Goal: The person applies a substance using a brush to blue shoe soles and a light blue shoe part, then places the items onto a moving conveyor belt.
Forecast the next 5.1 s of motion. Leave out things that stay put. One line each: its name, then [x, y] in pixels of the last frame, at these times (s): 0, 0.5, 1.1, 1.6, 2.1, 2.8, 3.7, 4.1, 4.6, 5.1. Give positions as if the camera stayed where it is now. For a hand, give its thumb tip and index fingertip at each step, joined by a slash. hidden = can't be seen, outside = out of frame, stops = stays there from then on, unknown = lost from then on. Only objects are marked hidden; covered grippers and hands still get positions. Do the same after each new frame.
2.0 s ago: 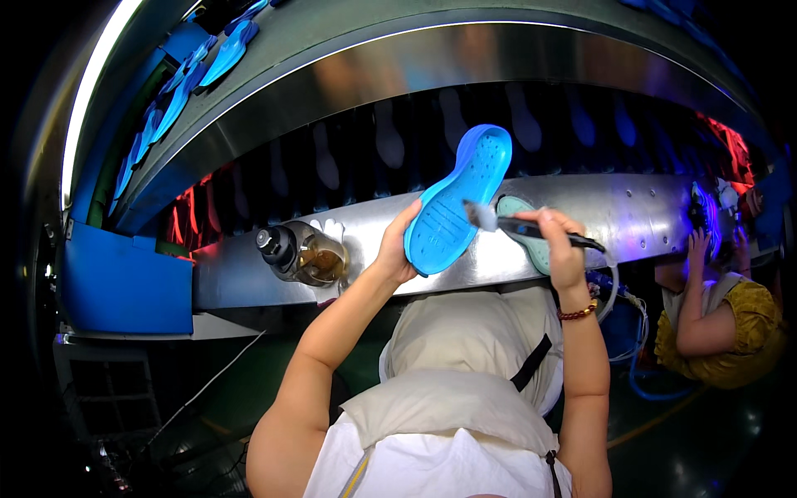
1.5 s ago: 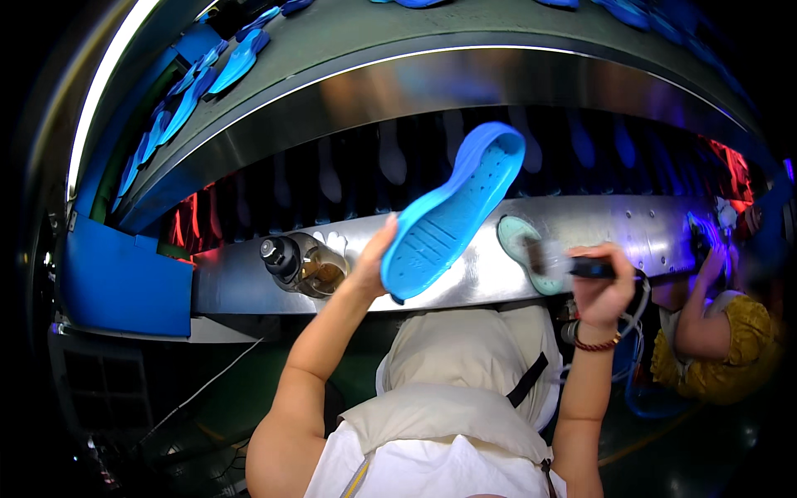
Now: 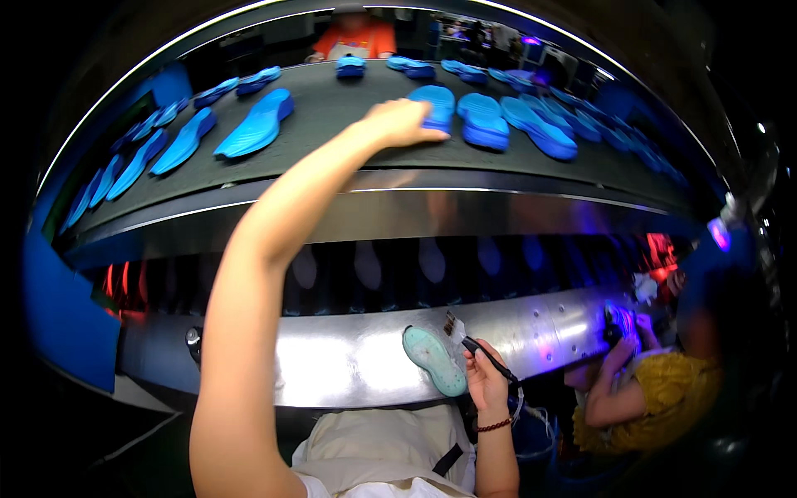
black-handled glue brush: [473, 346] [489, 346] [427, 344] [404, 413] [420, 356] [406, 382] [419, 423] [424, 394] [414, 411] [436, 411]
blue shoe sole: [431, 108] [338, 202] [391, 378] [362, 358] [377, 367] [371, 355] [351, 327] [357, 322] [421, 353] [397, 386]
left hand: [440, 139]/[427, 120] [304, 284]/[322, 256] [348, 346]/[411, 356] [324, 331]/[379, 339] [340, 333]/[391, 341] [331, 326]/[377, 325] [293, 307]/[374, 307] [296, 301]/[379, 296] [378, 348]/[405, 354] [378, 366]/[391, 376]
right hand: [480, 354]/[480, 342] [493, 353]/[493, 341] [434, 347]/[432, 336] [394, 410]/[391, 401] [397, 370]/[393, 360] [397, 388]/[395, 376] [416, 423]/[411, 413] [429, 402]/[424, 390] [420, 421]/[412, 406] [435, 425]/[425, 415]

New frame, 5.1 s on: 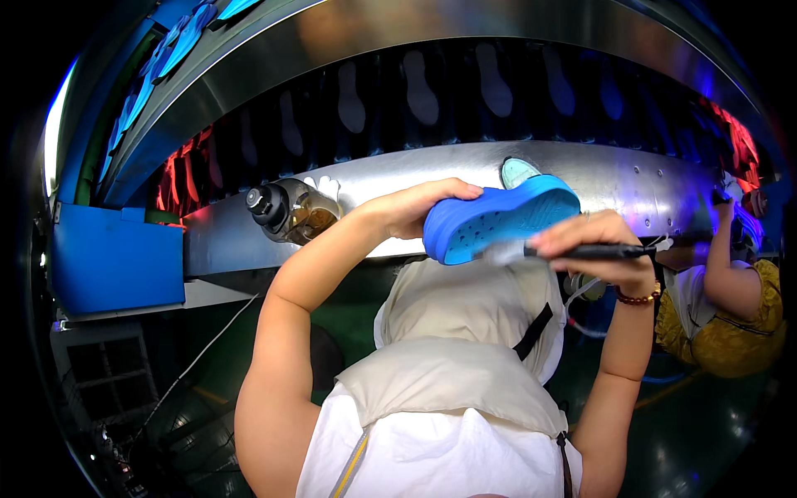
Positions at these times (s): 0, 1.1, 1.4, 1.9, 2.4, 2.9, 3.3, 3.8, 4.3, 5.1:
black-handled glue brush: [554, 251] [539, 231] [540, 241] [524, 235] [530, 230] [522, 246] [553, 275] [531, 208] [552, 172] [594, 201]
blue shoe sole: [502, 219] [469, 197] [448, 171] [501, 128] [501, 117] [529, 187] [503, 222] [510, 199] [492, 190] [399, 43]
left hand: [481, 188]/[492, 209] [410, 144]/[486, 150] [378, 124]/[462, 118] [428, 138]/[491, 128] [435, 122]/[486, 117] [482, 146]/[512, 167] [487, 185]/[498, 204] [489, 175]/[504, 183] [471, 167]/[486, 175] [314, 40]/[374, 29]
right hand: [551, 271]/[542, 255] [522, 257]/[518, 240] [525, 265]/[521, 245] [534, 244]/[530, 224] [538, 241]/[536, 221] [527, 264]/[517, 247] [544, 277]/[532, 267] [522, 200]/[521, 207] [551, 153]/[546, 167] [629, 207]/[604, 196]

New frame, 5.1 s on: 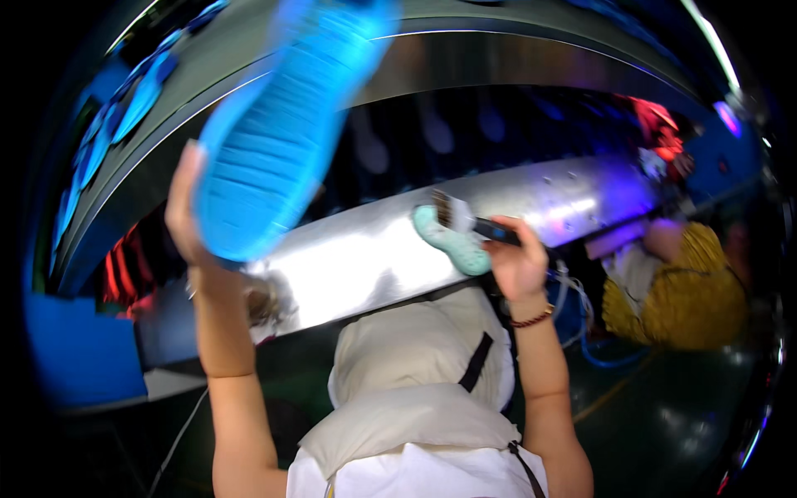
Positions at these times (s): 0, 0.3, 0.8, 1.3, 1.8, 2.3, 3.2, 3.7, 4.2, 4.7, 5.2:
black-handled glue brush: [488, 229] [473, 222] [483, 232] [494, 222] [439, 220] [412, 270] [445, 257] [464, 281] [442, 269] [463, 312] [469, 314]
blue shoe sole: [289, 118] [204, 50] stops
blue shoe sole: hidden outside outside [280, 127] [407, 263] [383, 246] [374, 224] [340, 210] [395, 185] [432, 257] [401, 266]
left hand: [202, 154]/[251, 129] [179, 62]/[227, 43] [345, 3]/outside [242, 198]/[298, 160] [351, 235]/[421, 231] [335, 230]/[391, 220] [302, 218]/[390, 194] [268, 208]/[354, 169] [332, 225]/[395, 201] [389, 244]/[416, 255] [356, 240]/[383, 253]
right hand: [525, 224]/[498, 222] [494, 221]/[477, 213] [485, 234]/[482, 221] [500, 226]/[497, 215] [446, 221]/[441, 210] [410, 273]/[406, 260] [446, 282]/[438, 266] [458, 291]/[450, 277] [445, 281]/[436, 266] [463, 323]/[448, 312] [468, 314]/[455, 305]

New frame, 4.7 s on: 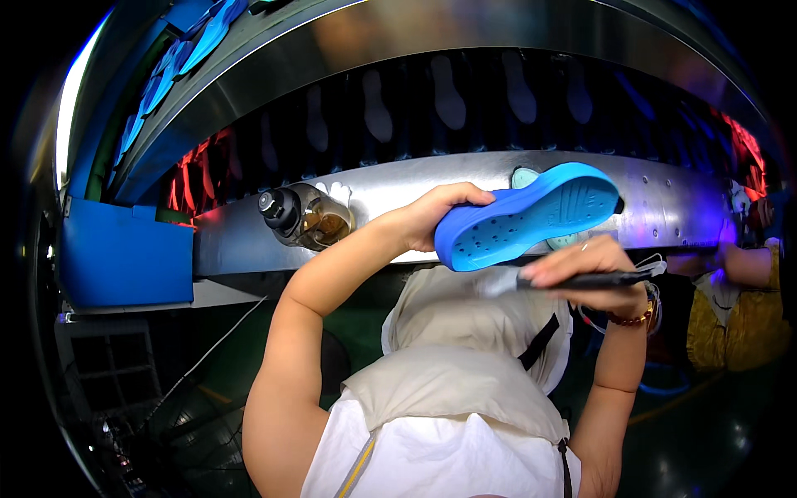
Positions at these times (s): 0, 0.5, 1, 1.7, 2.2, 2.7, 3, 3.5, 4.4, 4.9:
black-handled glue brush: [550, 281] [553, 287] [529, 231] [532, 250] [520, 241] [526, 235] [514, 285] [539, 273] [573, 181] [573, 221]
blue shoe sole: [528, 218] [494, 220] [477, 218] [450, 186] [499, 142] [504, 131] [518, 151] [516, 232] [507, 199] outside
left hand: [489, 191]/[512, 213] [456, 180]/[478, 203] [428, 159]/[495, 171] [384, 146]/[461, 137] [430, 151]/[493, 145] [443, 139]/[490, 135] [456, 133]/[506, 147] [503, 197]/[505, 221] [471, 173]/[501, 185] outside
right hand: [546, 294]/[536, 277] [552, 287]/[542, 273] [534, 242]/[531, 223] [522, 278]/[518, 257] [528, 252]/[526, 234] [534, 243]/[530, 223] [511, 285]/[504, 269] [540, 283]/[531, 271] [562, 180]/[562, 170] [588, 222]/[578, 212]

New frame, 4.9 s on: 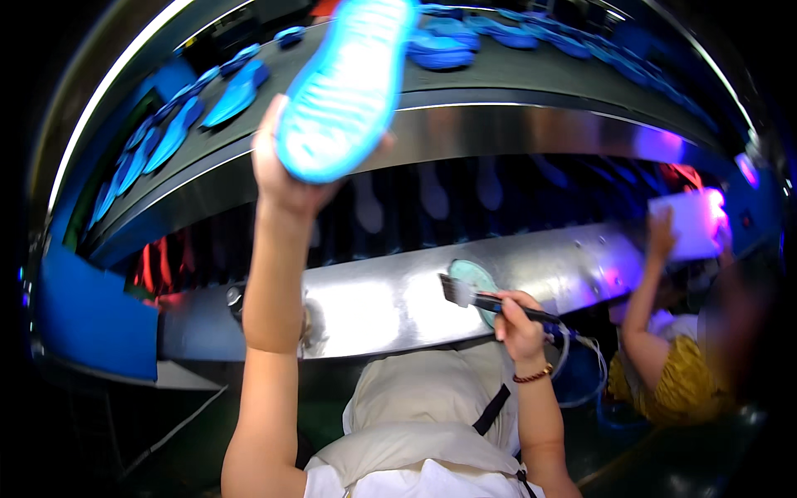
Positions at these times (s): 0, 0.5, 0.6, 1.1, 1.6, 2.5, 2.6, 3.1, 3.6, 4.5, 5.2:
black-handled glue brush: [493, 303] [504, 297] [501, 296] [504, 300] [517, 283] [449, 305] [465, 338] [478, 286] [476, 326] [491, 324] [485, 324]
blue shoe sole: [349, 85] [298, 80] stops
blue shoe sole: [440, 50] [440, 50] [413, 40] [360, 96] [384, 285] [424, 289] [412, 292] [440, 303] [445, 295] [427, 268] [417, 245]
left hand: [278, 110]/[341, 88] [416, 50]/[378, 23] [431, 62]/[402, 34] [355, 104]/[342, 103] [361, 279]/[404, 269] [383, 264]/[436, 263] [372, 265]/[428, 265] [397, 268]/[456, 273] [398, 264]/[457, 266] [368, 254]/[445, 244] [348, 231]/[431, 218]
right hand: [506, 300]/[496, 293] [514, 295]/[505, 290] [512, 294]/[503, 290] [516, 295]/[509, 291] [518, 288]/[518, 275] [441, 307]/[440, 294] [451, 333]/[448, 322] [472, 301]/[467, 288] [478, 321]/[473, 310] [491, 330]/[486, 317] [489, 331]/[485, 316]

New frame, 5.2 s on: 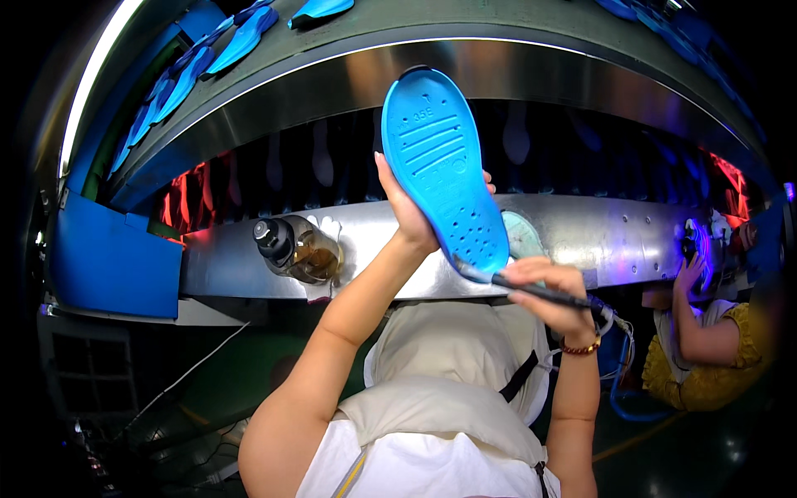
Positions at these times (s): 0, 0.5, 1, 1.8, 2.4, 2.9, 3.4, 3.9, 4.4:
black-handled glue brush: [517, 285] [520, 278] [531, 300] [539, 307] [521, 297] [509, 314] [519, 279] [526, 268] [535, 259]
blue shoe sole: [445, 176] [493, 175] [521, 256] [469, 244] [467, 243] [454, 218] [454, 209] [490, 170] [502, 162]
left hand: [370, 158]/[469, 152] [446, 195]/[491, 185] [494, 240]/[506, 254] [417, 186]/[457, 214] [418, 190]/[489, 202] [394, 171]/[474, 174] [395, 166]/[471, 167] [429, 185]/[490, 175] [452, 167]/[496, 167]
right hand: [521, 294]/[518, 276] [521, 287]/[518, 269] [529, 324]/[521, 311] [538, 319]/[535, 301] [514, 306]/[511, 294] [507, 314]/[501, 298] [513, 290]/[510, 272] [526, 273]/[524, 254] [538, 280]/[537, 260]

